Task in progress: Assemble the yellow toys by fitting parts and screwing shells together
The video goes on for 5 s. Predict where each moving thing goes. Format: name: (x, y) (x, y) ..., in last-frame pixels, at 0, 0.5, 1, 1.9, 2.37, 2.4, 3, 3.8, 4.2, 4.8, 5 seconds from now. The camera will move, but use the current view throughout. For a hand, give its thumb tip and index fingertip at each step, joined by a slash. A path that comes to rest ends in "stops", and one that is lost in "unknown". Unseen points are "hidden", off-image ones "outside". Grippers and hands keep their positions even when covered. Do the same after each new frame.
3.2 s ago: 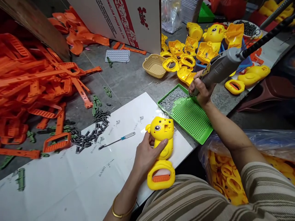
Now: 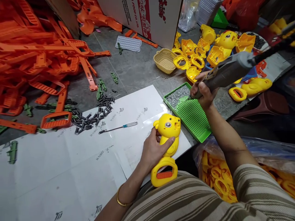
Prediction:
gray electric screwdriver: (224, 74) (245, 132) (241, 127) (244, 128) (239, 123) (241, 122) (240, 120) (234, 84) (219, 72) (230, 124) (224, 149)
right hand: (202, 82)/(200, 79) (233, 147)/(219, 133) (229, 138)/(217, 127) (237, 136)/(225, 128) (207, 135)/(206, 130) (207, 135)/(205, 130) (204, 143)/(195, 133) (208, 90)/(206, 88) (196, 79)/(194, 79) (234, 127)/(215, 116) (231, 167)/(209, 149)

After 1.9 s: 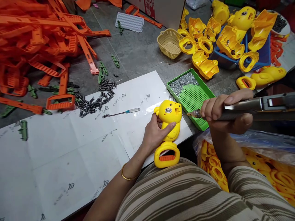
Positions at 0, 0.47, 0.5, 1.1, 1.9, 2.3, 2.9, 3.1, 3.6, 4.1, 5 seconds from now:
yellow animal toy with ring handle: (170, 131) (170, 131) (171, 130) (169, 131) (169, 133) (169, 133) (172, 131) (172, 133) (171, 132) (168, 128) (169, 122)
gray electric screwdriver: (254, 109) (248, 104) (250, 103) (250, 99) (246, 64) (229, 53) (240, 100) (233, 122) (221, 109) (256, 113) (230, 58)
left hand: (175, 123)/(164, 117) (177, 123)/(164, 118) (177, 123)/(164, 117) (175, 123)/(170, 115) (177, 127)/(168, 119) (177, 127)/(167, 122) (178, 127)/(170, 119) (179, 127)/(170, 118) (177, 125)/(170, 123) (173, 121)/(164, 118) (172, 117)/(162, 113)
right hand: (245, 117)/(232, 110) (211, 117)/(209, 114) (211, 117)/(209, 114) (207, 125)/(198, 115) (216, 72)/(213, 71) (203, 61)/(200, 62) (245, 102)/(223, 94) (239, 140)/(215, 124) (187, 128)/(188, 121) (220, 123)/(209, 110) (205, 66)/(204, 63)

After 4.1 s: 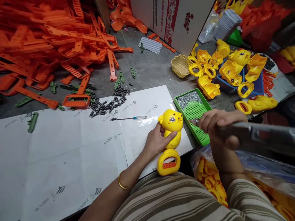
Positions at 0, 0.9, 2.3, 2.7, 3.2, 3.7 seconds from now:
yellow animal toy with ring handle: (171, 139) (172, 133) (174, 129) (173, 129) (173, 129) hidden
gray electric screwdriver: (254, 135) (233, 88) (261, 121) (233, 86) (229, 87) (249, 126)
left hand: (177, 132)/(168, 128) (177, 128)/(166, 123) (177, 124)/(168, 118) stops
right hand: (226, 140)/(217, 128) (212, 91)/(211, 88) (221, 128)/(213, 118) (211, 91)/(208, 89) (209, 91)/(206, 90) (247, 130)/(232, 123)

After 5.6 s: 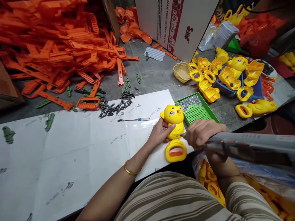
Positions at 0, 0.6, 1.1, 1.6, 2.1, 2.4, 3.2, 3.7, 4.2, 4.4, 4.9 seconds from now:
yellow animal toy with ring handle: (175, 131) (175, 130) (175, 129) (171, 121) stops
gray electric screwdriver: (247, 147) (228, 88) (225, 88) (245, 140) (240, 133) (237, 134) (252, 111) (227, 88) (233, 89) (248, 114) (241, 158)
left hand: (176, 125)/(170, 122) (179, 131)/(170, 123) (180, 130)/(169, 121) (177, 123)/(165, 116) (177, 123)/(166, 116) (177, 123)/(166, 117) (176, 122)/(166, 114) (177, 122)/(165, 114) stops
right hand: (204, 158)/(194, 143) (209, 90)/(207, 90) (208, 91)/(205, 90) (227, 146)/(220, 136) (213, 139)/(210, 131) (208, 140)/(205, 132) (223, 121)/(214, 114) (210, 90)/(206, 89) (213, 92)/(211, 90) (232, 116)/(224, 114) (220, 165)/(210, 151)

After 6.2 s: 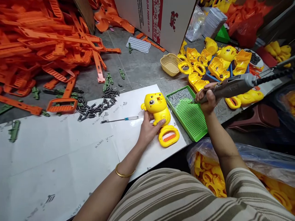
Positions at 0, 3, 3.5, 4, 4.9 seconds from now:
yellow animal toy with ring handle: (161, 117) (84, 207) hidden hidden hidden
gray electric screwdriver: (227, 89) hidden hidden (195, 137) (216, 142)
left hand: (167, 118)/(155, 110) outside/(105, 171) unknown

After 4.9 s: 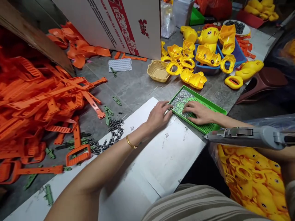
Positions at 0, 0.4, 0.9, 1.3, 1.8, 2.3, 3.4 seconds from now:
green perforated screw tray: (197, 111) (197, 111) (197, 111) (198, 112) (196, 110) (189, 116) (171, 116)
left hand: (171, 111)/(173, 107) (179, 125)/(178, 121) (190, 150)/(190, 149) (196, 164)/(195, 144) (181, 127)/(182, 119) (178, 123)/(176, 121) (165, 139)/(165, 136)
right hand: (188, 117)/(182, 114) (180, 105)/(177, 97) (184, 103)/(179, 95) (178, 112)/(172, 108) (180, 109)/(173, 106) (191, 105)/(184, 106) (162, 138)/(157, 139)

